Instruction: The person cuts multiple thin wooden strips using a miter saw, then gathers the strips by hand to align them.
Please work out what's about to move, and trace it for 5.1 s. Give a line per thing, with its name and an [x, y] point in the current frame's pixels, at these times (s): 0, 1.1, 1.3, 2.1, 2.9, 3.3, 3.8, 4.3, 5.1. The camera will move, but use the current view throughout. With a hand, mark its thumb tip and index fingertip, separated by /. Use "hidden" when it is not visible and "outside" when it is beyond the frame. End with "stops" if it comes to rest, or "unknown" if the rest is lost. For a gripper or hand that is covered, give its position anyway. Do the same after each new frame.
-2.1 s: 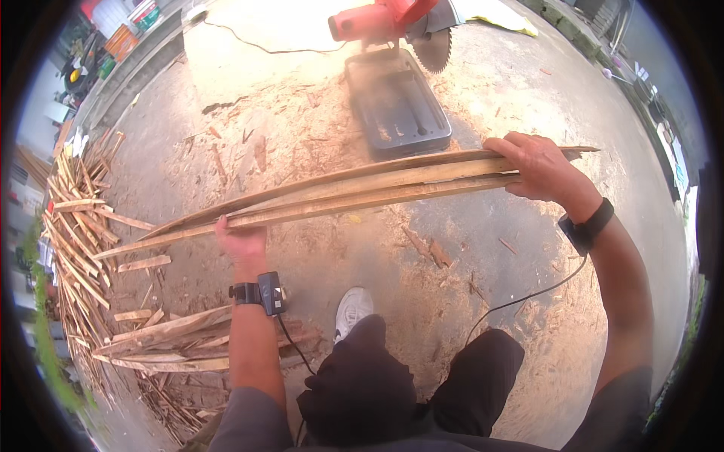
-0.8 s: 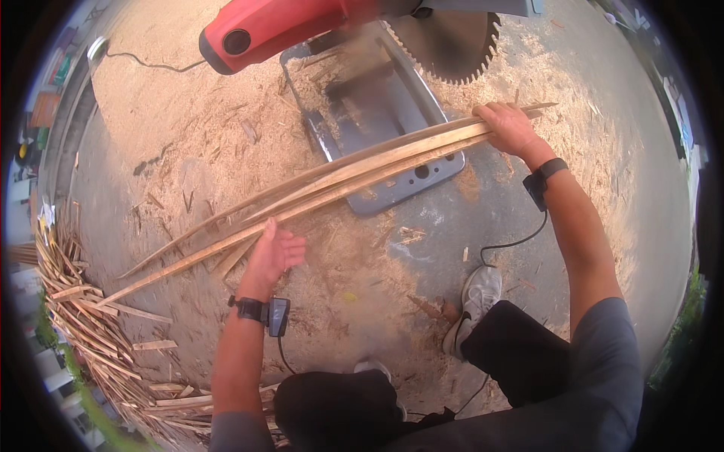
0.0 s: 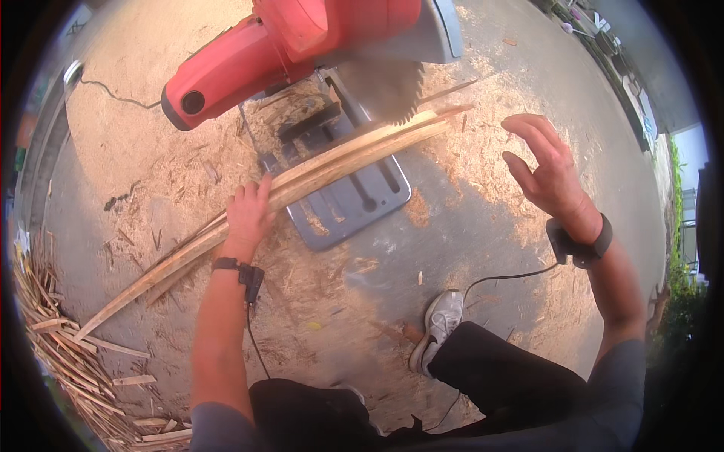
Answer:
bundle of thin wooden strips: [277, 192] [239, 201] [236, 204] [232, 200] [201, 225] [214, 219] [249, 213] [269, 195] [236, 226]
red miter saw: [317, 40] [330, 44] [330, 42] [343, 76] [335, 27] [334, 33] [331, 36] [341, 58] [340, 59]
left hand: [269, 213]/[266, 175] [294, 174]/[271, 160] [292, 174]/[270, 159] [292, 174]/[269, 154] [237, 222]/[215, 174] [223, 232]/[209, 210] [279, 214]/[262, 195] [331, 167]/[310, 144] [266, 237]/[252, 187]
right hand: [508, 154]/[504, 125] outside/[332, 10] outside/[323, 7] [351, 81]/[355, 64] outside outside outside [323, 4]/[342, 24] outside/[340, 13]

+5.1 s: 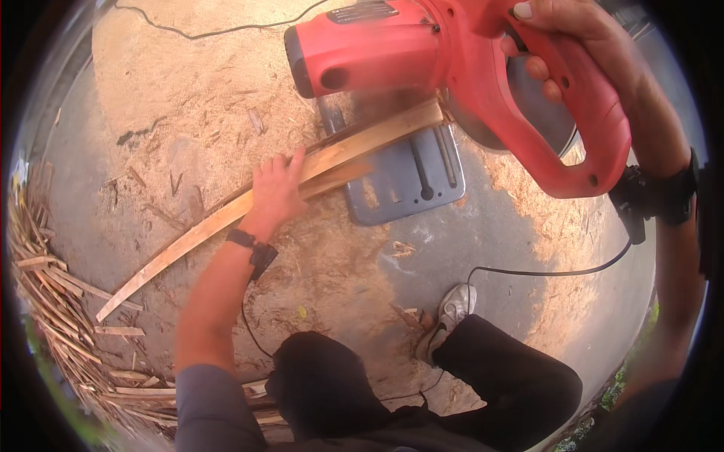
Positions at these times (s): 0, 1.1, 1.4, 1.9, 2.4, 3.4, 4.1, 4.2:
bundle of thin wooden strips: [271, 186] [308, 188] [301, 195] [328, 176] [311, 170] [285, 183] [283, 192] [283, 191]
red miter saw: [452, 51] [426, 23] [429, 36] [456, 36] [450, 41] [429, 92] [439, 24] [441, 24]
left hand: [302, 203]/[298, 147] [387, 177]/[394, 126] [336, 205]/[324, 157] [367, 179]/[358, 136] [360, 167]/[353, 126] [361, 167]/[348, 130] [300, 210]/[294, 159] [298, 206]/[294, 160]
right hand: [519, 13]/[502, 22] outside outside outside outside/[500, 14] [496, 146]/[489, 110] outside outside

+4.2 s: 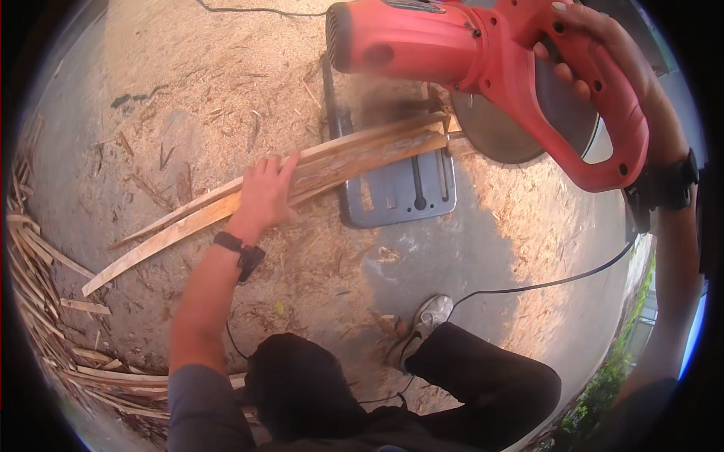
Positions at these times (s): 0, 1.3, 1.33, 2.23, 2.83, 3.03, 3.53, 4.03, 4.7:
bundle of thin wooden strips: [277, 183] [305, 169] [300, 167] [310, 157] [290, 164] [279, 165] [303, 194] [347, 202] [331, 167]
red miter saw: [484, 54] [482, 66] [473, 63] [478, 88] [474, 93] [486, 59] [493, 52] [497, 65] [483, 68]
left hand: [290, 200]/[294, 153] [363, 177]/[362, 142] [363, 174]/[360, 140] [386, 158]/[378, 126] [351, 178]/[345, 115] [285, 195]/[280, 134] [302, 204]/[313, 169] [379, 197]/[388, 185] [343, 178]/[324, 155]
right hand: outside [556, 21]/[513, 24] [551, 20]/[508, 24] [542, 84]/[526, 85] [538, 94]/[522, 94] [549, 20]/[531, 32] outside/[520, 1] [564, 12]/[510, 5] [555, 34]/[506, 16]

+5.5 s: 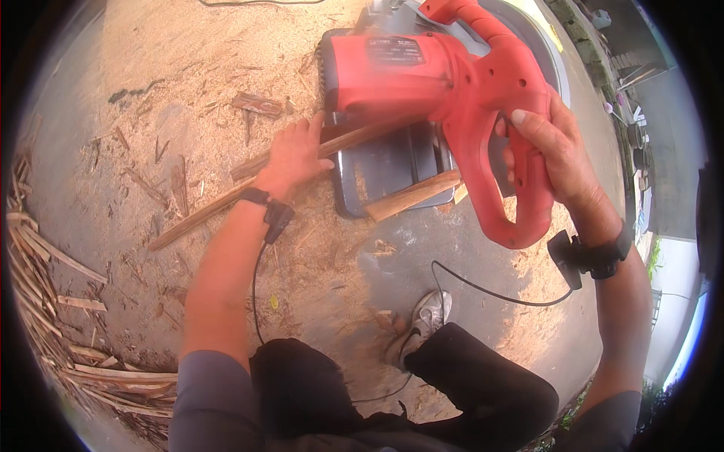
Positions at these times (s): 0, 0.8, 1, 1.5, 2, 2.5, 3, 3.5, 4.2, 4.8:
bundle of thin wooden strips: [305, 155] [333, 147] [352, 133] [345, 131] [305, 140] [331, 184] [368, 209] [383, 127] [310, 131] [371, 199]
red miter saw: [452, 85] [480, 37] [475, 39] [472, 57] [455, 87] [469, 41] [476, 42] [470, 56] [451, 89] [484, 38]
left hand: [326, 162]/[315, 127] [350, 161]/[348, 134] [384, 137]/[377, 115] [364, 137]/[352, 120] [370, 125]/[361, 112] [345, 186]/[350, 176] [325, 210]/[320, 189] [363, 141]/[350, 121] [370, 123]/[362, 102] [357, 206]/[353, 184]
right hand: [516, 111]/[502, 90] outside outside [544, 28]/[520, 33] [513, 115]/[504, 91] outside outside [541, 18]/[509, 21] [507, 121]/[496, 95] unknown

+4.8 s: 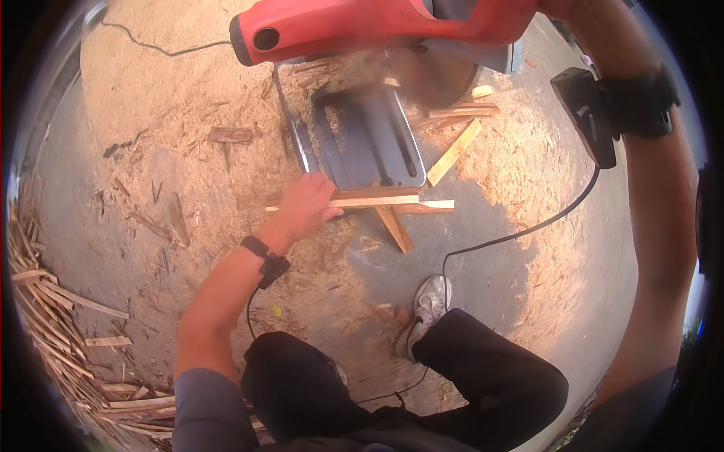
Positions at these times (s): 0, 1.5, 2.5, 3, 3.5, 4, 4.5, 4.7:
red miter saw: [390, 23] [135, 293] stops
short pale wood offcut: [428, 207] [415, 277] [457, 173] hidden hidden hidden hidden hidden
short brown wood offcut: [395, 228] [431, 263] hidden hidden hidden hidden hidden hidden
left hand: [333, 209]/[325, 190] [405, 263]/[410, 259] [178, 326]/[168, 312] [302, 444]/[289, 443] [232, 413]/[237, 411] [229, 395]/[235, 401] [228, 388]/[227, 397] [226, 386]/[219, 396]
right hand: outside [435, 285]/[419, 280] [479, 199]/[473, 194] [453, 216]/[448, 199] [540, 237]/[536, 224] [227, 380]/[221, 368] [237, 383]/[243, 375] [234, 386]/[238, 379]

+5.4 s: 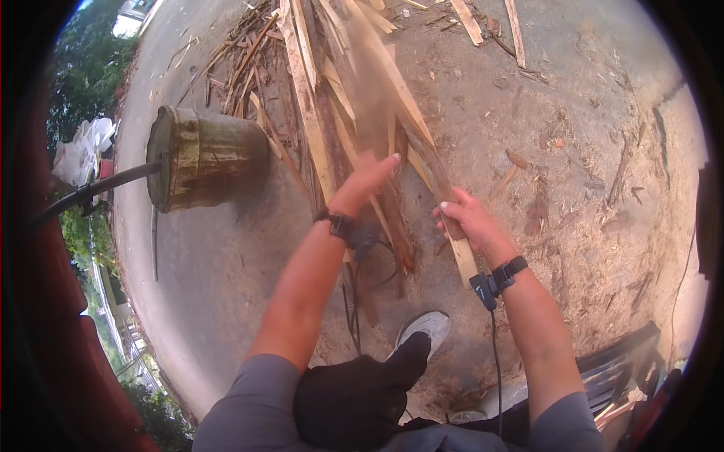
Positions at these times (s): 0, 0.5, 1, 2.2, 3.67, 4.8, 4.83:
bundle of long pale wooden slats: [396, 96] [402, 103] [387, 112] [413, 96] [421, 82] [491, 233] [495, 246]
left hand: [397, 157]/[383, 158] [393, 129]/[367, 126] [376, 100]/[345, 95] [395, 78]/[389, 96] [437, 101]/[442, 110] [482, 297]/[485, 295] [482, 293]/[483, 291]
right hand: [441, 205]/[438, 193] [443, 193]/[439, 180] [429, 238]/[430, 219] [474, 217]/[489, 186] [476, 214]/[496, 176] [497, 388]/[516, 364] [499, 390]/[516, 368]

